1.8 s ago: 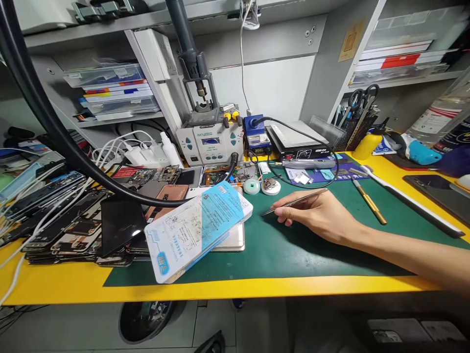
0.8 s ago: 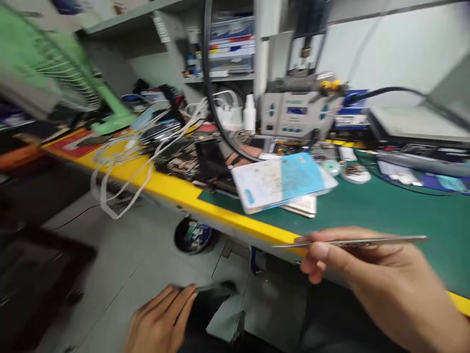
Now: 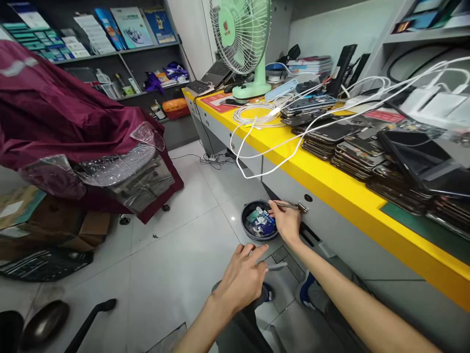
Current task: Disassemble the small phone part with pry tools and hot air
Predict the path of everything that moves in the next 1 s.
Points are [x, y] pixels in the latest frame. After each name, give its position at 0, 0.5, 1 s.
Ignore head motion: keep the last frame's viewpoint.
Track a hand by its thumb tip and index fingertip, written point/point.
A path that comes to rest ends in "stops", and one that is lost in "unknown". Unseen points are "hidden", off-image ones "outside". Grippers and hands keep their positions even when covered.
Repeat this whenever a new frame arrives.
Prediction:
metal tweezers: [288, 205] [274, 195] [268, 194]
grey perforated silicone mat: [275, 267] [277, 272] [270, 281]
left hand: [266, 269]/[263, 273] [266, 274]/[266, 278] [261, 279]/[262, 283]
right hand: [271, 201]/[271, 202] [264, 198]/[268, 195] [255, 195]/[258, 193]

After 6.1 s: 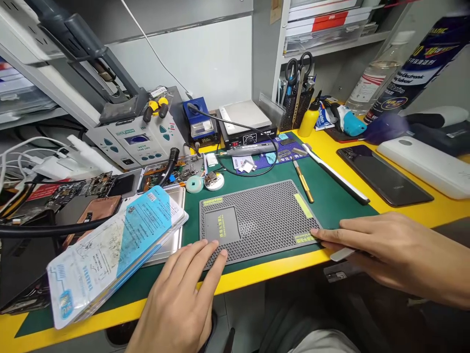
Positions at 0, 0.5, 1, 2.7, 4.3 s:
metal tweezers: hidden [341, 258] [335, 249] hidden [357, 157]
grey perforated silicone mat: [258, 222] [256, 223] [256, 223] [274, 225] [274, 225]
blue and white flat package stack: [117, 250] [117, 250] [117, 250] [122, 241] [151, 218]
left hand: [200, 281]/[226, 254] [208, 277]/[228, 256] [206, 273]/[227, 255] [120, 273]/[103, 217] [132, 265]/[121, 181]

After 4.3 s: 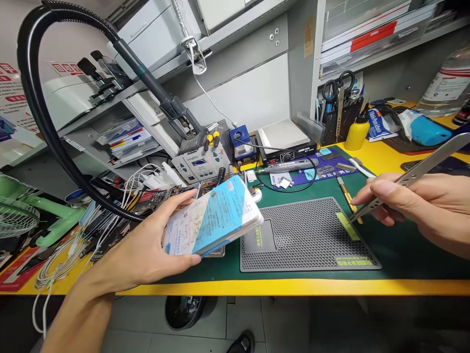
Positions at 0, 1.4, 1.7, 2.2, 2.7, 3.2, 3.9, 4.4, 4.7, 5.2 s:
metal tweezers: [408, 178] hidden hidden [398, 167] [365, 141] [331, 171] [342, 161] [354, 153] [354, 153] [350, 155]
blue and white flat package stack: [209, 220] [294, 235] [283, 238] [301, 236] [301, 236] [290, 237] [296, 233] stops
small metal phone part with copper flex cable: hidden hidden hidden hidden hidden hidden hidden [245, 191] [247, 192] [278, 233]
left hand: [197, 251]/[193, 193] [276, 274]/[275, 203] [269, 233]/[262, 190] [299, 257]/[288, 213] [296, 259]/[272, 201] [242, 243]/[232, 219] [242, 244]/[229, 222] [255, 190]/[251, 180] [256, 190]/[254, 182] [279, 231]/[284, 206]

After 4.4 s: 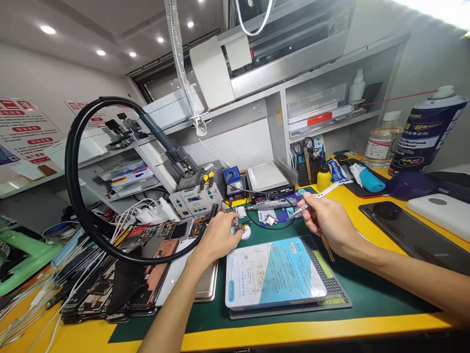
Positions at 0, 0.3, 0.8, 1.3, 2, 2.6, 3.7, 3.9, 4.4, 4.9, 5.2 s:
metal tweezers: [314, 201] [314, 201] [313, 202] [316, 201] [313, 201] [314, 202] [317, 201] [326, 191] stops
small metal phone part with copper flex cable: [235, 227] [236, 228] [262, 270] [268, 278] stops
small dark square phone part: hidden hidden [243, 230] [243, 230] [240, 227] [231, 252] [231, 258] stops
left hand: [243, 228]/[240, 218] [244, 228]/[243, 219] [263, 269]/[267, 245] [261, 267]/[252, 247] [243, 231]/[245, 215] [232, 251]/[239, 227] [236, 257]/[239, 236] [248, 235]/[250, 224] [270, 223]/[272, 217] [273, 225]/[270, 217] [268, 222]/[270, 216]
right hand: [301, 192]/[299, 206] [300, 191]/[298, 206] [300, 195]/[298, 208] [302, 195]/[299, 208] [299, 195]/[298, 210] [299, 195]/[297, 209] [303, 193]/[300, 208] [308, 184]/[306, 200] [309, 181]/[306, 197] stops

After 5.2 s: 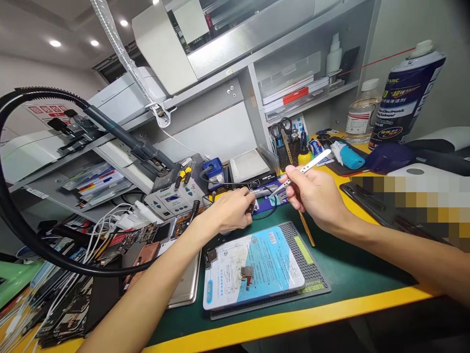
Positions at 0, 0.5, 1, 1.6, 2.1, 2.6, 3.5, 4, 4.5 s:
metal tweezers: [301, 173] [303, 169] [305, 168] [304, 168] [305, 166] [303, 171] [278, 212] [275, 232] [275, 221]
small grey metal shield plate: [253, 207] [274, 235] [276, 234] [271, 233] [268, 233] [268, 233] [268, 233] hidden hidden
left hand: [248, 213]/[251, 207] [265, 239]/[272, 234] [275, 239]/[275, 235] [272, 240]/[276, 224] [246, 234]/[254, 221] [205, 268]/[212, 237] [204, 326]/outside [164, 346]/[187, 312] outside
right hand: [285, 166]/[281, 182] [288, 163]/[284, 180] [289, 163]/[284, 178] [288, 161]/[286, 177] [289, 161]/[287, 176] [287, 168]/[282, 179] [261, 215]/[280, 234] [258, 249]/[284, 259] [257, 237]/[281, 252]

